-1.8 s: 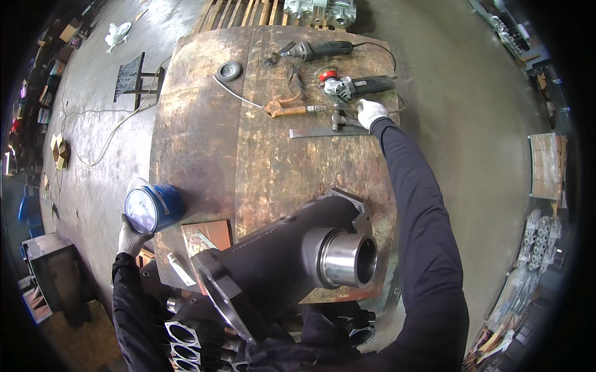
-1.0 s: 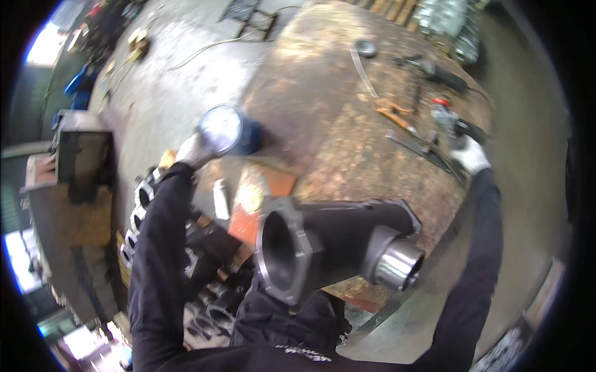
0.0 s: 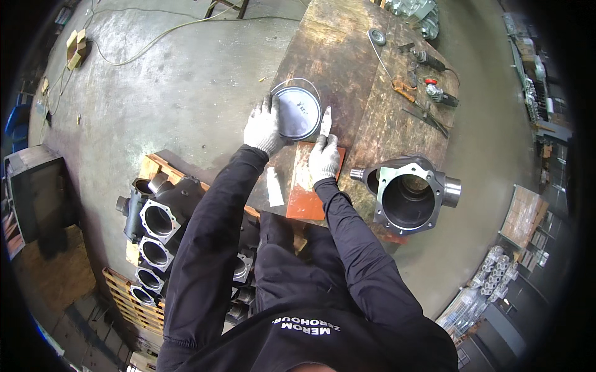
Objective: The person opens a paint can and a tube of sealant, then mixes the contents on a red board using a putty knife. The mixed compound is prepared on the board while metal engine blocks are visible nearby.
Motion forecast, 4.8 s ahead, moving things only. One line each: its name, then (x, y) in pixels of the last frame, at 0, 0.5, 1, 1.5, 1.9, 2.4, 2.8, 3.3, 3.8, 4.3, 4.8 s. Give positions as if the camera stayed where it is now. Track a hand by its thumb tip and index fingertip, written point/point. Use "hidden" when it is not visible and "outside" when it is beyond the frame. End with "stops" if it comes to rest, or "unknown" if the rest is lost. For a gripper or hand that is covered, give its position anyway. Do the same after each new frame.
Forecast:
round metal can lid: (295, 113) (299, 114) (299, 112) (292, 114) (294, 114) (311, 110) (364, 96) (341, 114) stops
putty knife: (326, 126) (325, 128) (321, 128) (346, 121) (330, 116) (346, 112) (375, 111) (367, 117) (346, 163) (342, 173) (340, 165)
left hand: (288, 142)/(271, 96) (297, 144)/(274, 95) (307, 137)/(284, 85) (296, 127)/(282, 83) (292, 108)/(284, 83) (305, 87)/(314, 83) (288, 74)/(286, 58) (272, 171)/(263, 161) (281, 208)/(267, 203) (296, 164)/(290, 149) (300, 161)/(297, 143)
right hand: (321, 135)/(323, 138) (324, 133)/(316, 140) (325, 135)/(316, 141) (336, 125)/(338, 130) (314, 130)/(322, 129) (323, 128)/(333, 126) (353, 123)/(365, 125) (346, 130)/(364, 126) (334, 171)/(346, 166) (326, 179)/(338, 177) (329, 176)/(338, 174)

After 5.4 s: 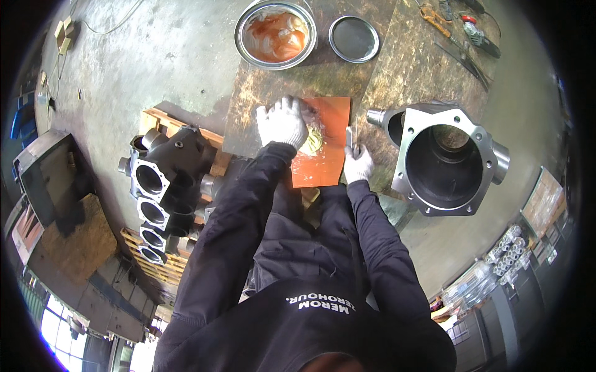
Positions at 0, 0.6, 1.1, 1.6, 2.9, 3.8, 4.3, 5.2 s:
putty knife: (355, 139) (355, 184) (341, 173) (370, 68) (287, 35) (289, 50) (286, 44) (315, 47)
red mixing board: (319, 141) (323, 150) (275, 188) (218, 162) (178, 139) (174, 136) (168, 138) (170, 99)
thin gray metal strip: (348, 138) (344, 181) (350, 123) (352, 63) hidden (347, 66) (347, 66) hidden
left hand: (295, 120)/(292, 103) (308, 115)/(294, 106) (233, 190)/(241, 180) (188, 203)/(205, 191) (144, 189)/(166, 170) (145, 186)/(167, 164) (142, 189)/(164, 163) (151, 147)/(172, 127)
right hand: (345, 148)/(358, 147) (333, 185)/(336, 184) (324, 189)/(325, 188) (342, 76)/(347, 77) (291, 34)/(292, 31) (283, 44)/(297, 50) (276, 39)/(285, 35) (341, 70)/(338, 63)

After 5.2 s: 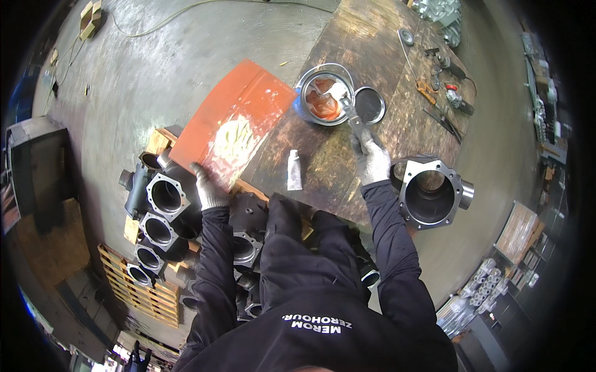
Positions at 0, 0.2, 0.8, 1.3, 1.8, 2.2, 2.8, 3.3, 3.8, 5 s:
putty knife: (350, 112) (365, 108) (349, 112) (345, 106) (351, 103) (348, 102) (349, 102) (354, 97) (341, 100) (347, 161)
red mixing board: (233, 125) (242, 115) (272, 112) (272, 111) (264, 113) (261, 111) (257, 111) (254, 113) (250, 113) (263, 170)
left hand: (191, 164)/(210, 151) (201, 150)/(223, 139) (229, 134)/(255, 129) (225, 139)/(252, 132) (222, 140)/(246, 135) (219, 141)/(246, 133) (215, 143)/(241, 135) (211, 145)/(237, 140) (208, 149)/(241, 136) (219, 199)/(244, 181)
right hand: (366, 132)/(362, 125) (383, 134)/(377, 126) (358, 128)/(364, 117) (367, 134)/(365, 118) (382, 143)/(367, 116) (383, 139)/(363, 111) (379, 115)/(372, 108) (380, 109)/(379, 99) (378, 144)/(358, 123) (377, 183)/(374, 168)

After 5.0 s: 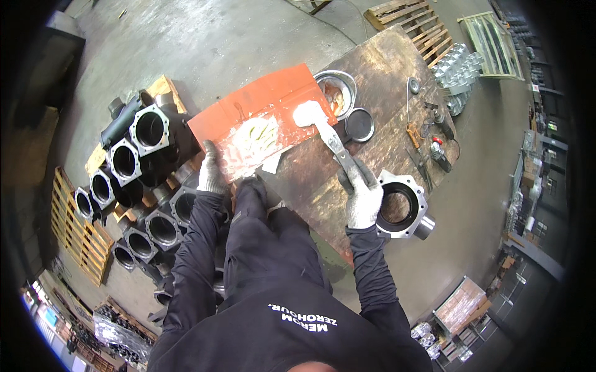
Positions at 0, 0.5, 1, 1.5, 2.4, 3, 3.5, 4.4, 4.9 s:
round metal can lid: (359, 125) (359, 125) (359, 125) (359, 125) (359, 125) (358, 129) (386, 111) (324, 91) (323, 94)
putty knife: (333, 144) (344, 178) (337, 181) (329, 190) (327, 201) (330, 217) (328, 218) (324, 213) (327, 205)
red mixing board: (261, 121) (277, 195) (287, 193) (284, 190) (291, 189) stops
left hand: (204, 141)/(231, 138) (242, 208)/(253, 209) (260, 200)/(260, 200) (253, 190)/(237, 185) (341, 137)/(330, 135) (347, 125)/(336, 119) (375, 118)/(380, 106) (327, 115)/(335, 103) (317, 108)/(313, 90)
right hand: (354, 170)/(353, 159) (347, 201)/(344, 191) (339, 200)/(337, 191) (330, 207)/(328, 198) (324, 221)/(324, 212) (327, 235)/(326, 228) (327, 236)/(327, 226) (323, 230)/(323, 219) (323, 224)/(327, 215)

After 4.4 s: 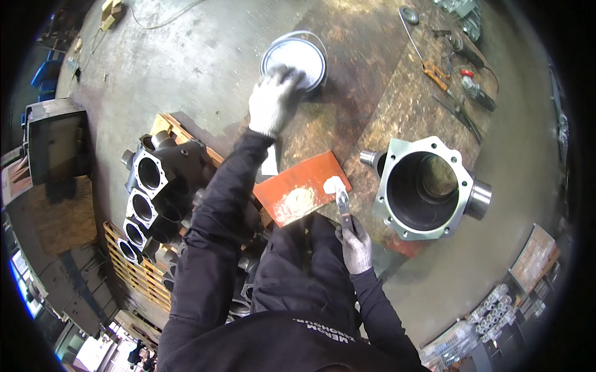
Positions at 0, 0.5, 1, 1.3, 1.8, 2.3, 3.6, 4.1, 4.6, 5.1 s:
round metal can lid: (294, 64) (297, 77) stops
putty knife: (344, 209) (348, 197) (351, 184) (354, 182) (351, 183) (327, 195) stops
white sealant tube: (270, 163) (270, 163) (271, 142) (279, 166) (302, 235) (315, 243) (344, 230) (345, 221) (346, 217) (352, 210)
small white tube cap: hidden hidden (271, 131) (282, 156) (300, 229) (313, 238) (350, 228) (352, 218) (363, 205) (367, 212)
left hand: (300, 91)/(302, 73) (283, 88)/(267, 70) (279, 153)/(262, 146) (283, 176)/(277, 165) (314, 239)/(304, 228) (325, 249)/(313, 238) (351, 237)/(343, 225) (350, 229)/(345, 217) (345, 204)/(349, 205) (346, 196)/(349, 196)
right hand: (346, 231)/(348, 215) (350, 221)/(353, 208) (360, 201)/(363, 190) (364, 198)/(367, 189) (361, 194)/(361, 186) (343, 208)/(347, 200) (356, 228)/(349, 220) (359, 218)/(355, 213) (365, 209)/(365, 198) (366, 209)/(366, 206)

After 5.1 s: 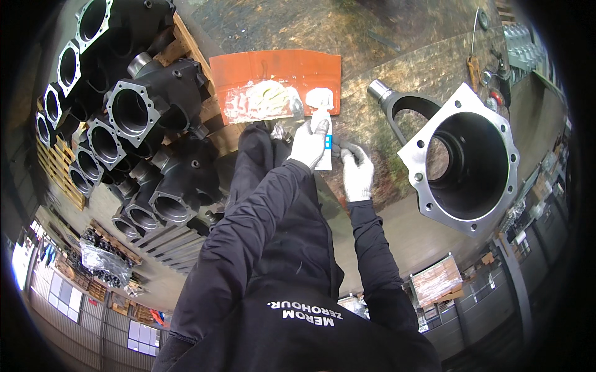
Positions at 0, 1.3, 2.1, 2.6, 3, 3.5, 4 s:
white sealant tube: (323, 141) (314, 130) (297, 134) (295, 141) (293, 144) (288, 125) (312, 8)
small white tube cap: (346, 153) (357, 134) (320, 127) (311, 139) (307, 144) (302, 129) (345, 5)
left hand: (325, 122)/(325, 124) (324, 136)/(314, 121) (306, 148)/(298, 121) (304, 155)/(301, 136) (293, 155)/(295, 138) (283, 125)/(289, 116) (304, 38)/(314, 20)
right hand: (343, 148)/(341, 144) (354, 144)/(359, 131) (330, 137)/(331, 125) (320, 146)/(320, 134) (317, 147)/(319, 142) (308, 135)/(315, 134) (311, 122)/(322, 124)

